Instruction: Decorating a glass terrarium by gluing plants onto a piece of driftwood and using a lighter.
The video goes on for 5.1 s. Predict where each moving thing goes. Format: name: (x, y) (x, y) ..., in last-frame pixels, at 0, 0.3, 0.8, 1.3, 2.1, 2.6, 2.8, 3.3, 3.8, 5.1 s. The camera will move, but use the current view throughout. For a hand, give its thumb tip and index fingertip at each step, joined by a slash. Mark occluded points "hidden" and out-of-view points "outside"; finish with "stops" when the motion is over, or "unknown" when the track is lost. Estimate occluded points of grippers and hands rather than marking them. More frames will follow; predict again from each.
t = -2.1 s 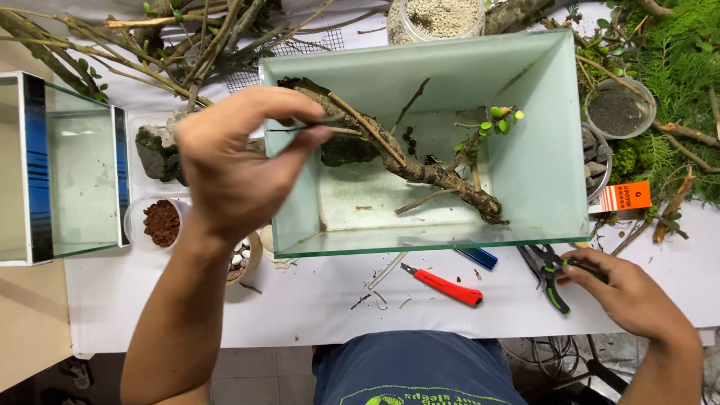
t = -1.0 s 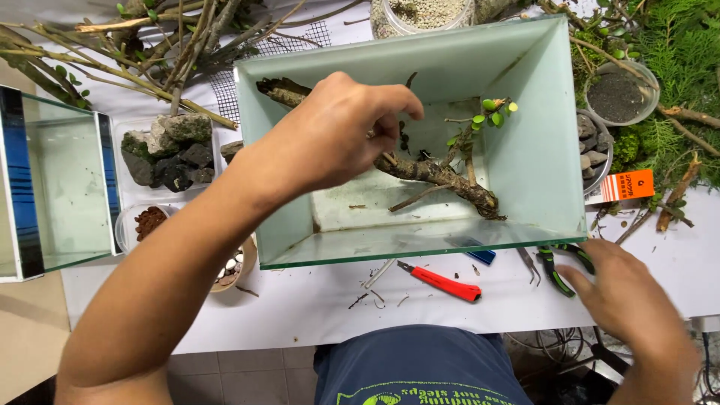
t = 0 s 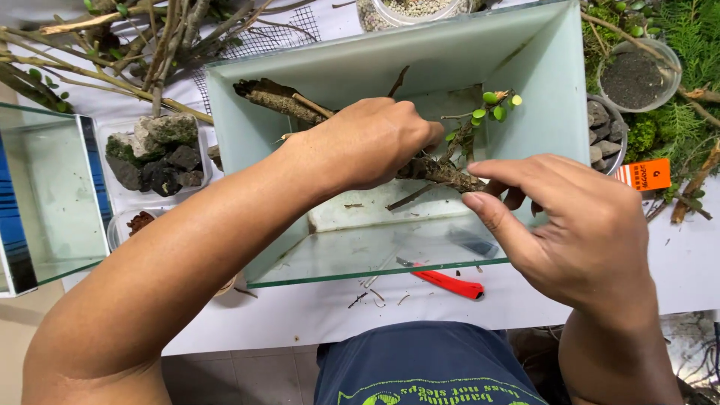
thin pale twig: (288, 137) (299, 135) (291, 136) (300, 135) stops
left hand: (387, 144)/(412, 150) (404, 146)/(408, 154) (383, 158)/(402, 157) (382, 158)/(394, 167) (394, 154)/(391, 170) (394, 153)/(391, 168) (392, 152)/(386, 169) (387, 151)/(387, 169) stops
right hand: (468, 193)/(474, 174) (474, 186)/(481, 175) (477, 182)/(484, 174) (481, 178)/(488, 172) stops

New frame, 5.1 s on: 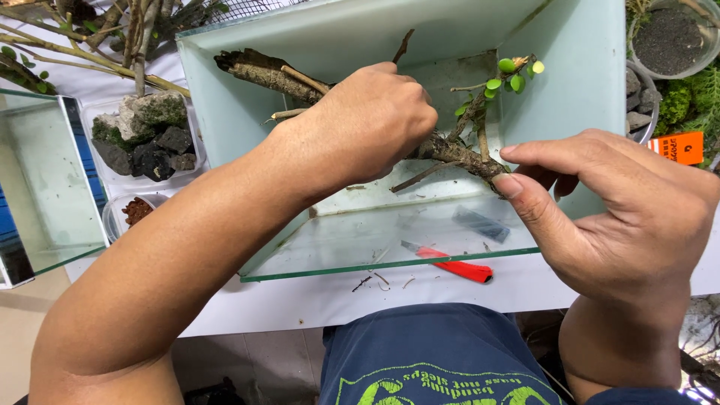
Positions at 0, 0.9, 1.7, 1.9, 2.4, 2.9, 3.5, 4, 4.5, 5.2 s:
orange and white glue box: (676, 149) (676, 149) (678, 161) (673, 164) (658, 179) (680, 209) (412, 348) (414, 331) (409, 332) (431, 334)
left hand: (388, 125)/(390, 145) (378, 135)/(380, 146) (374, 136)/(379, 141) (371, 131)/(377, 141) (365, 131)/(375, 141) (369, 127)/(374, 144) (380, 125)/(383, 143) stops
right hand: (499, 156)/(511, 152) outside/(701, 174) (645, 154)/(683, 154) (619, 164)/(677, 145) (617, 175)/(679, 141) (714, 207)/outside (436, 341)/(419, 327) (455, 298)/(436, 290) (440, 313)/(430, 314) (452, 340)/(460, 331)

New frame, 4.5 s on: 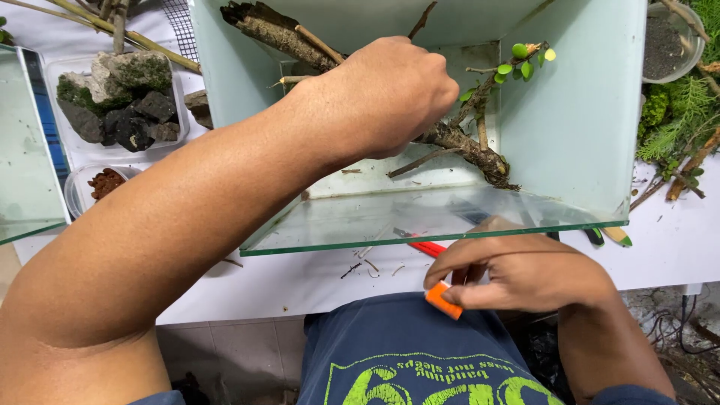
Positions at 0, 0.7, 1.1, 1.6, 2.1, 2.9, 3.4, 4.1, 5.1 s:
orange and white glue box: (444, 300) (451, 307) (433, 274) (418, 281) (417, 275) (446, 277) (481, 229) (468, 218) (474, 214)
right hand: (447, 293)/(435, 295) (452, 321)/(461, 313) (441, 314)/(441, 297) (450, 310)/(421, 294) (436, 297)/(429, 287) (477, 294)/(472, 277) (493, 254)/(487, 245) (463, 242)/(469, 226) (472, 237)/(465, 234)

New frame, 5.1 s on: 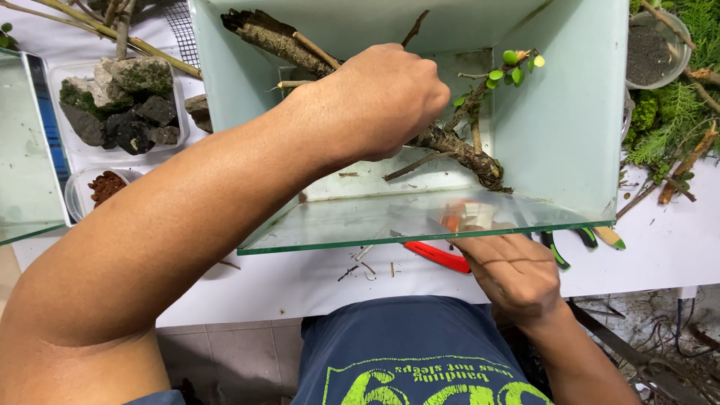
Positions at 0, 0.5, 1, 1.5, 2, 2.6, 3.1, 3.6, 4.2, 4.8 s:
orange and white glue box: (466, 216) (467, 215) (466, 215) (467, 215) (464, 215) (454, 219) (444, 222) (458, 233) (458, 218) (476, 234)
right hand: (464, 238)/(457, 235) (454, 241)/(463, 229) (457, 234)/(464, 236) (472, 233)/(470, 238) (452, 237)/(466, 248) (448, 234)/(474, 259) (419, 247)/(455, 256) (468, 273)/(460, 247) (458, 249)/(469, 242) (483, 287)/(496, 262)

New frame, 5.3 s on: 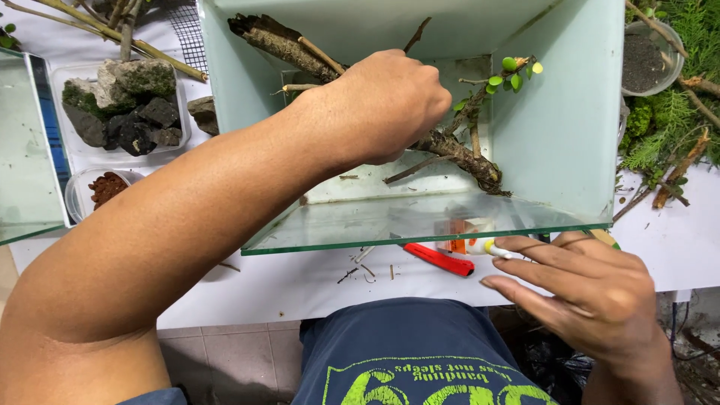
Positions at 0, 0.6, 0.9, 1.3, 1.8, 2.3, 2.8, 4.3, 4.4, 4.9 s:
orange and white glue box: (459, 235) (493, 219) stops
small white glue bottle: (486, 246) (467, 368) (458, 360) (450, 250) (450, 244) (450, 238) (443, 239) (520, 305) (518, 305) (505, 296)
right hand: (490, 279)/(505, 269) (474, 392)/(457, 351) (447, 374)/(431, 358) (443, 250)/(440, 247) (439, 245)/(435, 240) (439, 238)/(446, 231) (419, 248)/(441, 217) (505, 312)/(556, 316) (502, 309)/(553, 315) (495, 310)/(525, 299)

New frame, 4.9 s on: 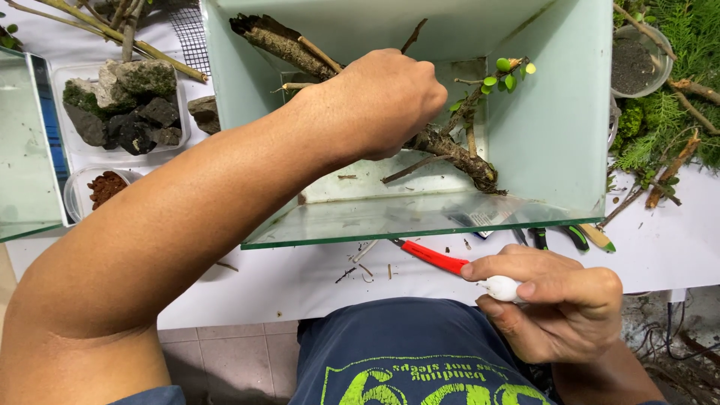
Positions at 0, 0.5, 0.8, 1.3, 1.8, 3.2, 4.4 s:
small white glue bottle: (501, 288) (501, 287) (500, 295) (498, 294) (494, 278) (430, 141) (425, 133)
left hand: (381, 108)/(392, 123) (391, 107)/(400, 119) (389, 104)/(397, 118) (389, 107)/(397, 120) (386, 106)/(397, 119) (388, 103)/(400, 116) (393, 105)/(405, 114)
right hand: (490, 303)/(520, 291) (487, 304)/(526, 299) (493, 298)/(522, 310) (491, 299)/(521, 308) (481, 295)/(522, 291) (446, 155)/(464, 157) (432, 151)/(457, 152)

